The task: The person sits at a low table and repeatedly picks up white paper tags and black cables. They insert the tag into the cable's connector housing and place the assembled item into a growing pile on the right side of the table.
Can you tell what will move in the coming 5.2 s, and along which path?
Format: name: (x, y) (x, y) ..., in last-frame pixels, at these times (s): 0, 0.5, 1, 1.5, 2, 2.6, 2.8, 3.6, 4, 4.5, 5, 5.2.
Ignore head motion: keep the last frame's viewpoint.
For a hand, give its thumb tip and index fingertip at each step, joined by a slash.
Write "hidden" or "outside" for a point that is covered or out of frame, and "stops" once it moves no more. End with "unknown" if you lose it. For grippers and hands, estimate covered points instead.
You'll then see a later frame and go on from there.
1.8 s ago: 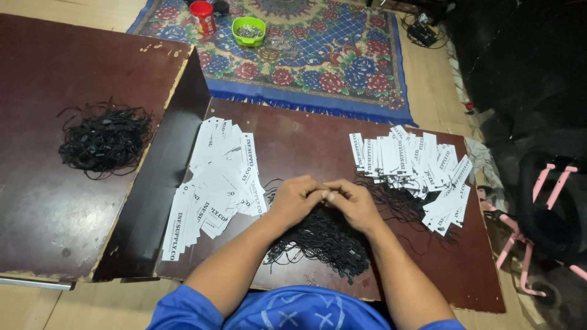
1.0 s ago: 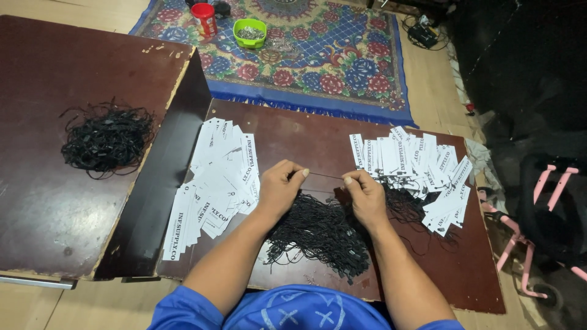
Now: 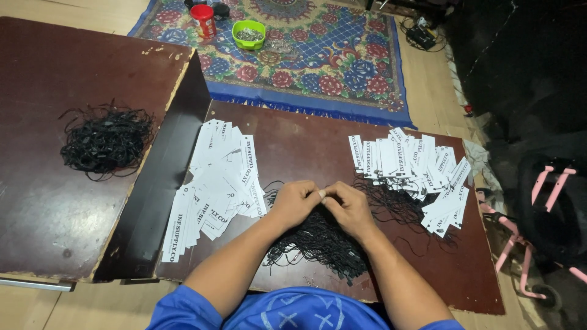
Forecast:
black cord with connector: (323, 195) (322, 194) (323, 195) (326, 195) (326, 195) (326, 195) (326, 194) (328, 194) (328, 193) (331, 192) stops
white printed paper tag: (249, 159) (249, 159) (249, 159) (249, 159) (249, 159) (238, 145) (235, 138) (295, 175) (313, 188) (317, 202) (320, 206) (319, 208)
left hand: (322, 192)/(319, 200) (320, 192)/(316, 200) (321, 190)/(317, 198) (287, 167)/(281, 162) (249, 159)/(239, 158) (241, 154)/(237, 155) (237, 142)/(235, 150) (297, 166)/(306, 150) (316, 185)/(326, 169) (323, 200)/(332, 182) (328, 201)/(333, 183) (324, 193)/(332, 184)
right hand: (323, 197)/(322, 195) (324, 195)/(323, 196) (327, 192)/(326, 195) (329, 191)/(328, 191) (329, 192)/(329, 193) (328, 192)/(328, 194) (329, 191)/(329, 194) (330, 192)/(331, 194) (333, 190)/(333, 193) stops

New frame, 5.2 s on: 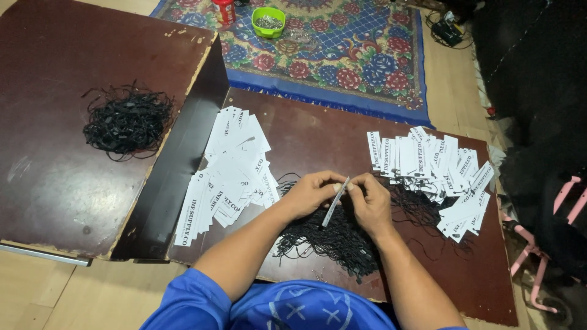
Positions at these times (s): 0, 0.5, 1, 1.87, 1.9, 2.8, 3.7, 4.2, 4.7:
black cord with connector: (348, 186) (343, 188) (340, 189) (340, 190) (340, 190) (339, 190) (320, 166) (319, 166) (337, 170)
white printed paper tag: (335, 203) (332, 204) (327, 208) (331, 212) (331, 212) (334, 215) (344, 171) (366, 157) (401, 147)
left hand: (339, 187)/(347, 179) (339, 187)/(343, 180) (338, 185)/(340, 186) (335, 186)/(336, 187) (335, 185)/(336, 187) (336, 187)/(336, 190) (289, 146)/(289, 147) (277, 139)/(275, 143) (304, 155)/(303, 157)
right hand: (351, 183)/(351, 187) (347, 186)/(346, 188) (343, 190)/(343, 190) (343, 189)/(342, 190) (343, 189)/(342, 190) (342, 189)/(340, 189) (356, 184)/(356, 183) (365, 177)/(364, 179) (387, 170)/(388, 173)

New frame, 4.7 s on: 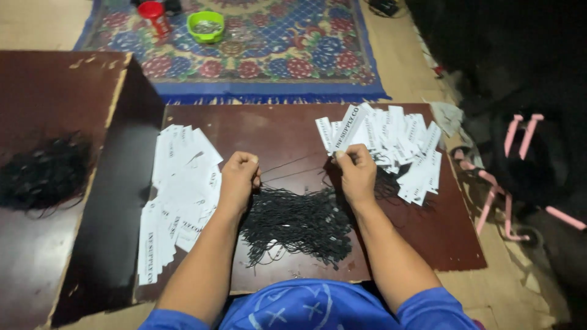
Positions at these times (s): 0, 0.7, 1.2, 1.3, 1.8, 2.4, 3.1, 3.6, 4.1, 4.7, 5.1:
black cord with connector: (293, 165) (323, 168) (385, 213) (390, 216) (386, 218) (380, 218) hidden hidden hidden hidden hidden
white printed paper tag: (347, 128) (360, 124) (416, 172) (437, 179) (435, 178) (423, 178) stops
black cord with connector: hidden hidden hidden hidden hidden hidden hidden hidden (305, 181) (297, 167) (296, 166)
left hand: (256, 159)/(256, 160) (274, 175)/(272, 173) (271, 173)/(269, 172) (268, 171)/(267, 170) (268, 173)/(266, 173) (269, 174)/(266, 173) (273, 176)/(272, 175) (280, 175)/(278, 174) (300, 189)/(298, 187) (264, 167)/(265, 168) (263, 167)/(264, 167)
right hand: (340, 154)/(342, 156) (355, 151)/(367, 138) (413, 195)/(422, 186) (428, 203)/(438, 194) (426, 199)/(428, 195) (413, 194)/(415, 186) (308, 186)/(309, 185) (309, 190)/(316, 187) (314, 176)/(316, 178) (330, 165)/(331, 167) (335, 162)/(335, 165)

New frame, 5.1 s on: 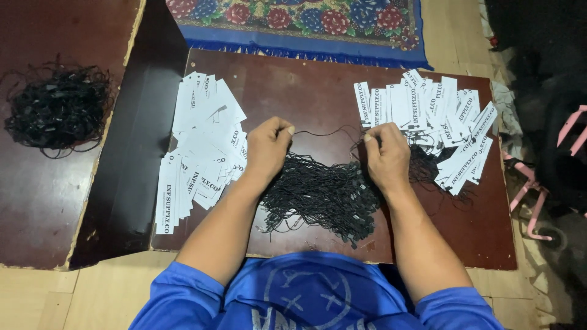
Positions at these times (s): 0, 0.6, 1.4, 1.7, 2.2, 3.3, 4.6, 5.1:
black cord with connector: (326, 134) (335, 139) (325, 124) (324, 123) (324, 122) (328, 151) stops
left hand: (290, 131)/(291, 131) (312, 143)/(314, 142) (275, 120)/(276, 124) (272, 118)/(274, 121) (271, 118)/(274, 119) (328, 158)/(326, 162) (325, 152)/(318, 156) (322, 154)/(317, 157)
right hand: (369, 135)/(369, 138) (364, 134)/(365, 139) (383, 128)/(383, 133) (382, 127)/(383, 133) (382, 128)/(381, 132) (328, 159)/(330, 159) (337, 150)/(335, 141) (323, 161)/(324, 151)

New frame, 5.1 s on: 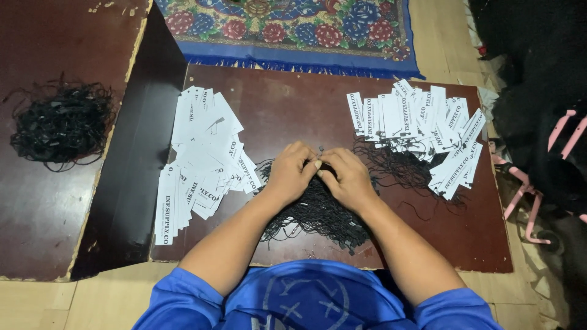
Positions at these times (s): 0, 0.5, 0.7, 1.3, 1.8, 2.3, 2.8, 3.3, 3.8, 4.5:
left hand: (318, 162)/(313, 166) (322, 166)/(316, 167) (323, 166)/(316, 167) (220, 128)/(198, 115) (208, 124)/(196, 108) (216, 131)/(201, 127) (214, 134)/(194, 125) (229, 149)/(213, 140) (215, 144)/(199, 141) (219, 136)/(205, 136)

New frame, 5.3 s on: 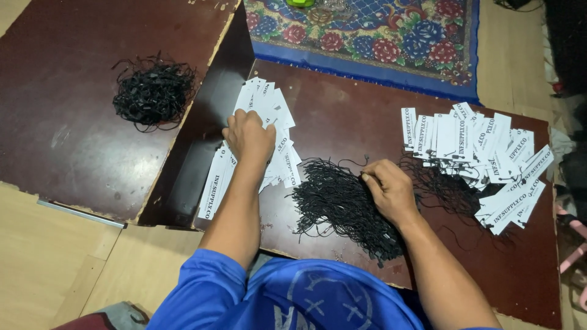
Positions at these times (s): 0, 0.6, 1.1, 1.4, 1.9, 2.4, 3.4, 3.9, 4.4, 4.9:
white printed paper tag: hidden hidden hidden (257, 111) (262, 106) (247, 119) (294, 133) (355, 149) (369, 164) (369, 168)
left hand: (267, 128)/(261, 128) (256, 108)/(253, 106) (268, 119)/(256, 109) (263, 105)/(256, 98) (259, 108)/(263, 115) (237, 109)/(234, 106) (290, 116)/(300, 103) (360, 150)/(363, 140) (367, 171)/(373, 160) (369, 175)/(374, 164)

